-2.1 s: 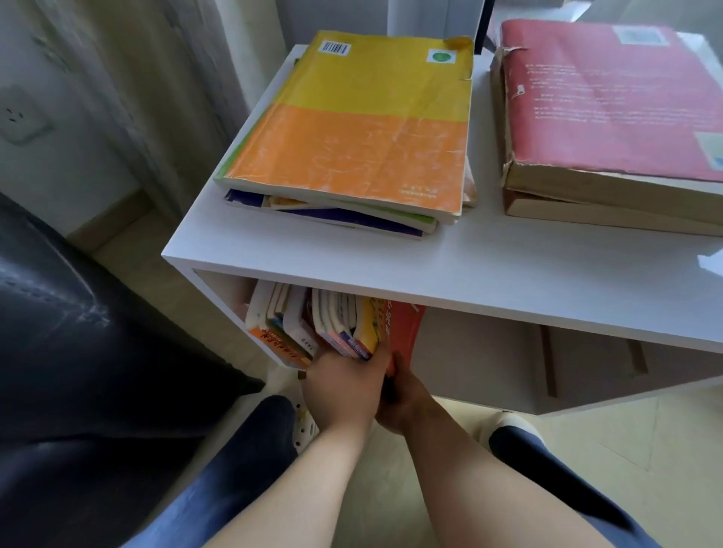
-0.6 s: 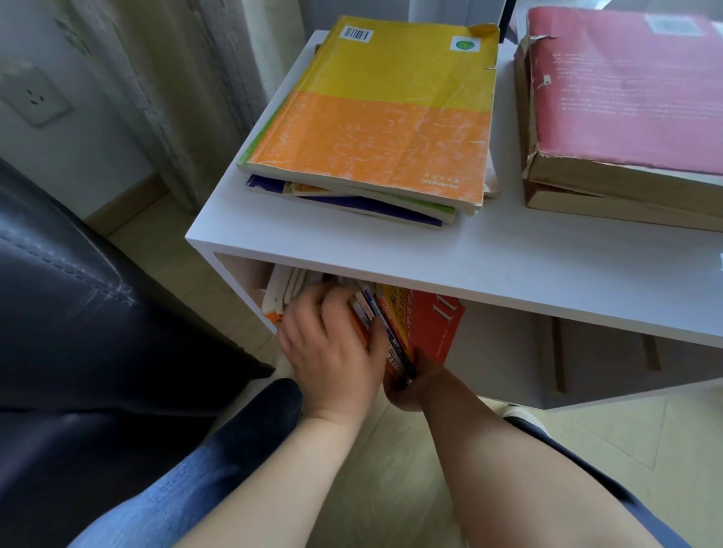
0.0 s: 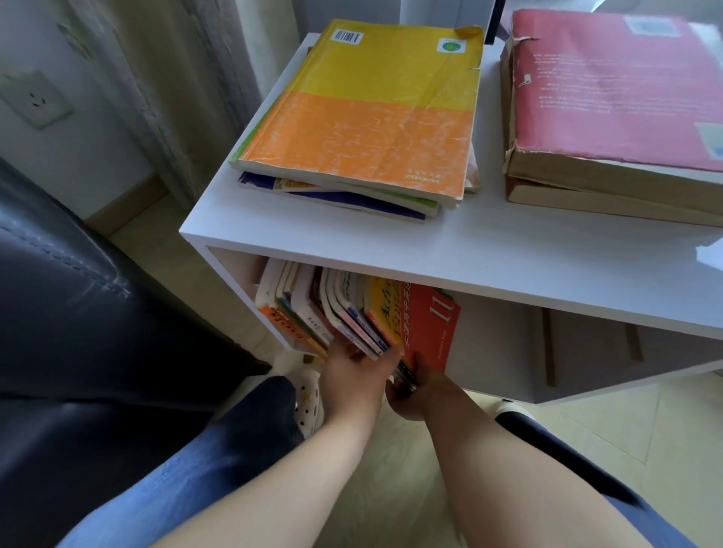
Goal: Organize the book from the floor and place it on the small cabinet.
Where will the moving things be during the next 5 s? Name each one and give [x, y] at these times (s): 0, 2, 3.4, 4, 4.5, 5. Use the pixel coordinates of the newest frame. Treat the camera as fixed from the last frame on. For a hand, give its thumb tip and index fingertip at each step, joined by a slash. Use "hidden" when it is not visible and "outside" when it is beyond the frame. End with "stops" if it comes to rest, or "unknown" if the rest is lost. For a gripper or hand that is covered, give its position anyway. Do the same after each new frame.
bunch of thin books with red and yellow cover: [390, 322] [364, 315] [366, 314] [365, 315] [369, 313] [370, 320]
left hand: [398, 339]/[369, 327] [360, 352]/[357, 352] [376, 359]/[366, 346] [362, 348]/[357, 354] [348, 378]/[357, 387] [354, 365]/[362, 379]
right hand: [403, 343]/[386, 361] [382, 289]/[364, 301] [380, 271]/[364, 285] [378, 287]/[363, 290] [398, 305]/[396, 309] [397, 329]/[385, 333]

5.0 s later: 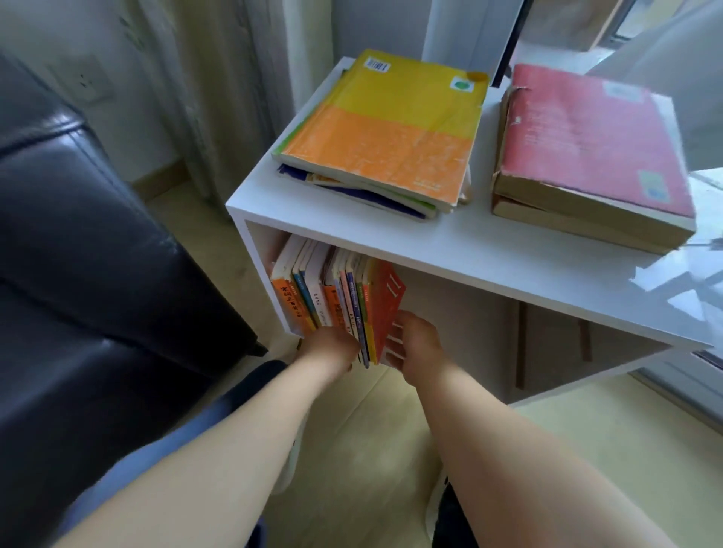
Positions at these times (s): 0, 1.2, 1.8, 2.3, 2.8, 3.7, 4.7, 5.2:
orange and yellow English textbook: [390, 127] [390, 127] [389, 125] [461, 7] outside [524, 158] [556, 129] [556, 129]
left hand: [350, 343]/[356, 354] [473, 189]/[451, 132] [427, 166]/[438, 132] outside outside [406, 185]/[411, 169] [431, 204]/[403, 166] [404, 192]/[399, 143]
right hand: [390, 317]/[379, 319] [503, 184]/[518, 145] [500, 203]/[514, 150] [496, 115]/outside outside [595, 144]/[587, 122] [504, 225]/[499, 149] [535, 221]/[518, 157]

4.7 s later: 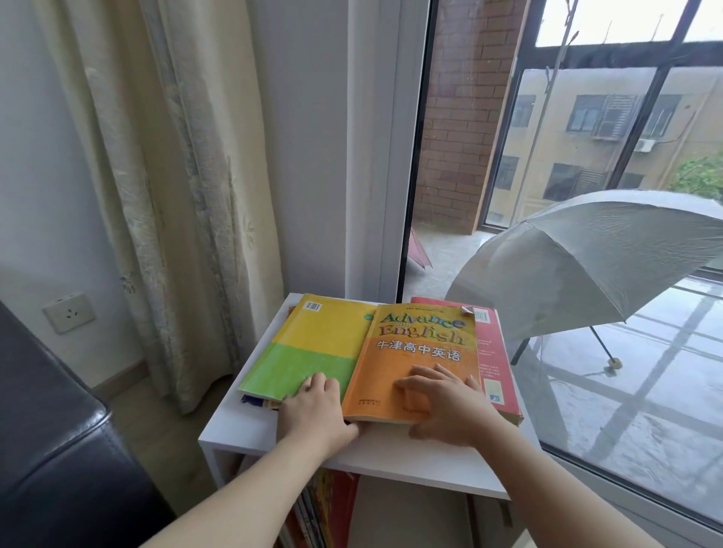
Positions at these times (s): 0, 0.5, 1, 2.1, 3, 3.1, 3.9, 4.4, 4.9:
orange and yellow English textbook: [415, 362] [415, 362] [415, 362] [415, 362] [415, 362] [415, 362] [409, 244] [400, 289] [364, 367]
green and yellow English textbook: [310, 350] [310, 350] [310, 351] [341, 306] [420, 375] [420, 376] [399, 360] [391, 391] [360, 502]
left hand: [354, 416]/[333, 387] [335, 406]/[329, 368] [334, 408]/[338, 362] [347, 271]/[336, 270] [369, 382]/[363, 389] [371, 379]/[357, 378] [343, 334]/[334, 334] [347, 357]/[351, 342] [309, 470]/[305, 442]
right hand: [404, 427]/[392, 371] [424, 420]/[405, 375] [421, 419]/[404, 371] [370, 348]/[407, 275] [459, 367]/[470, 347] [454, 366]/[465, 349] [435, 345]/[447, 325] [422, 387]/[427, 363] [399, 494]/[397, 463]

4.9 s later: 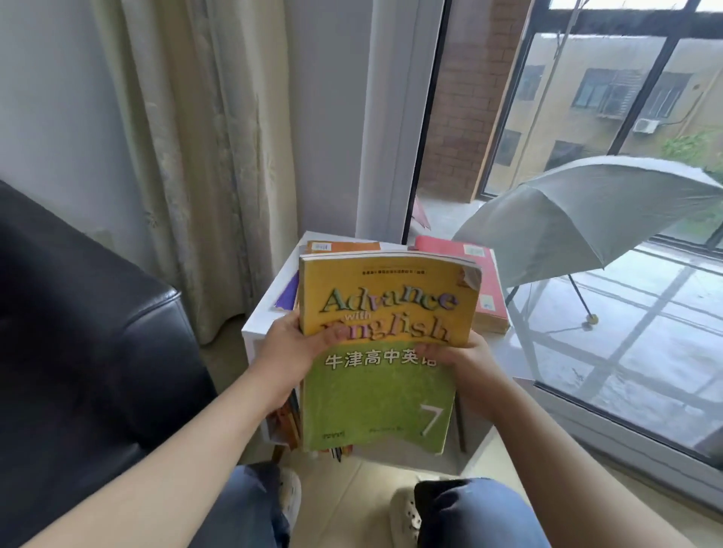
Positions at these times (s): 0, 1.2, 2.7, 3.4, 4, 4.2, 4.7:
orange and yellow English textbook: [390, 256] [347, 382] [343, 389] [352, 387] stops
green and yellow English textbook: [384, 353] [373, 412] [365, 396] [387, 383] stops
left hand: [347, 325]/[344, 307] [346, 396]/[344, 392] [348, 392]/[341, 374] [362, 317]/[362, 323] [383, 311]/[361, 280] [379, 310]/[362, 282] [371, 310]/[363, 287]
right hand: [412, 353]/[412, 332] [397, 439]/[402, 452] [376, 415]/[373, 418] [398, 320]/[396, 319] [420, 309]/[419, 285] [419, 307]/[425, 274] [422, 309]/[405, 275]

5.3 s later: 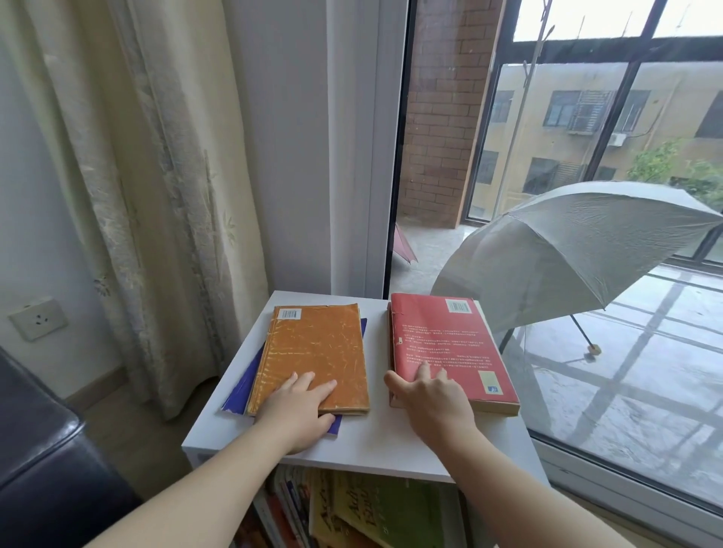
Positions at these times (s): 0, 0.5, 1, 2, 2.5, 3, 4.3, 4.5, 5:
thick book with red back and cream front: [448, 348] [410, 322] [378, 331] [313, 346] [296, 389] [263, 407] stops
thick tan book with red spine: [486, 411] [486, 411] [486, 411] [486, 411] [486, 411] [447, 354] [353, 329] [349, 311] [320, 322]
left hand: [336, 407]/[336, 369] [370, 341]/[373, 293] [353, 296]/[338, 280] [303, 340]/[289, 332] [277, 371]/[258, 352] [328, 391]/[309, 354] [278, 209]/[258, 214] [297, 245]/[239, 222] [287, 291]/[302, 293]
right hand: [408, 389]/[397, 371] [416, 323]/[437, 303] [424, 207]/[437, 169] [350, 356]/[356, 338] [384, 395]/[400, 358] [421, 439]/[422, 392] [388, 316]/[389, 314] [380, 300]/[379, 303] [322, 314]/[330, 285]

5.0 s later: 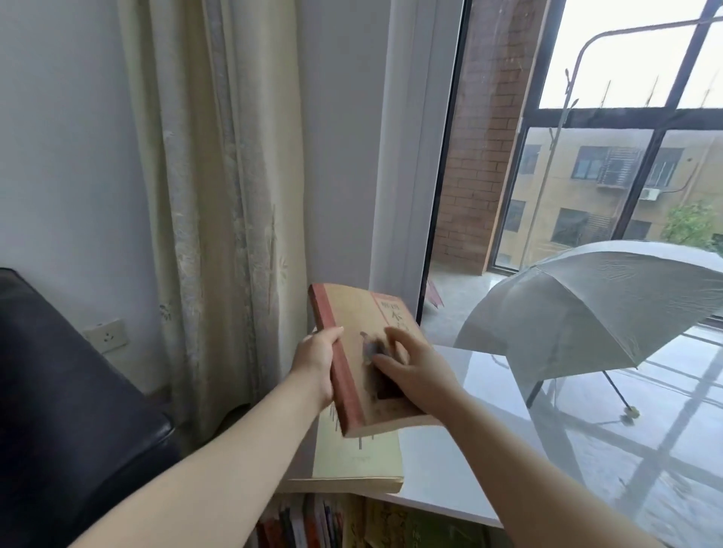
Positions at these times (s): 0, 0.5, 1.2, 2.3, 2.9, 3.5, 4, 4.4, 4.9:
green and yellow English textbook: [424, 528] [424, 528] [424, 528] [424, 528] [424, 528] [424, 528] [424, 528] [424, 528] outside
thick book with red back and cream front: [345, 452] [334, 469] [319, 496] [487, 328] [515, 333] [518, 358] [457, 473] outside outside
thick tan book with red spine: [375, 356] [341, 416] [389, 431] [472, 416] [490, 416] [496, 438] outside outside outside
left hand: [343, 328]/[353, 331] [319, 398]/[306, 403] [355, 400]/[353, 419] [455, 368]/[432, 332] [444, 308]/[442, 300] [473, 424]/[452, 374] outside/[396, 473] outside outside
right hand: [373, 350]/[379, 325] [362, 421]/[371, 423] [412, 416]/[410, 429] [492, 372]/[495, 358] [547, 321]/[547, 324] [511, 420]/[513, 388] [475, 531]/[465, 471] outside outside

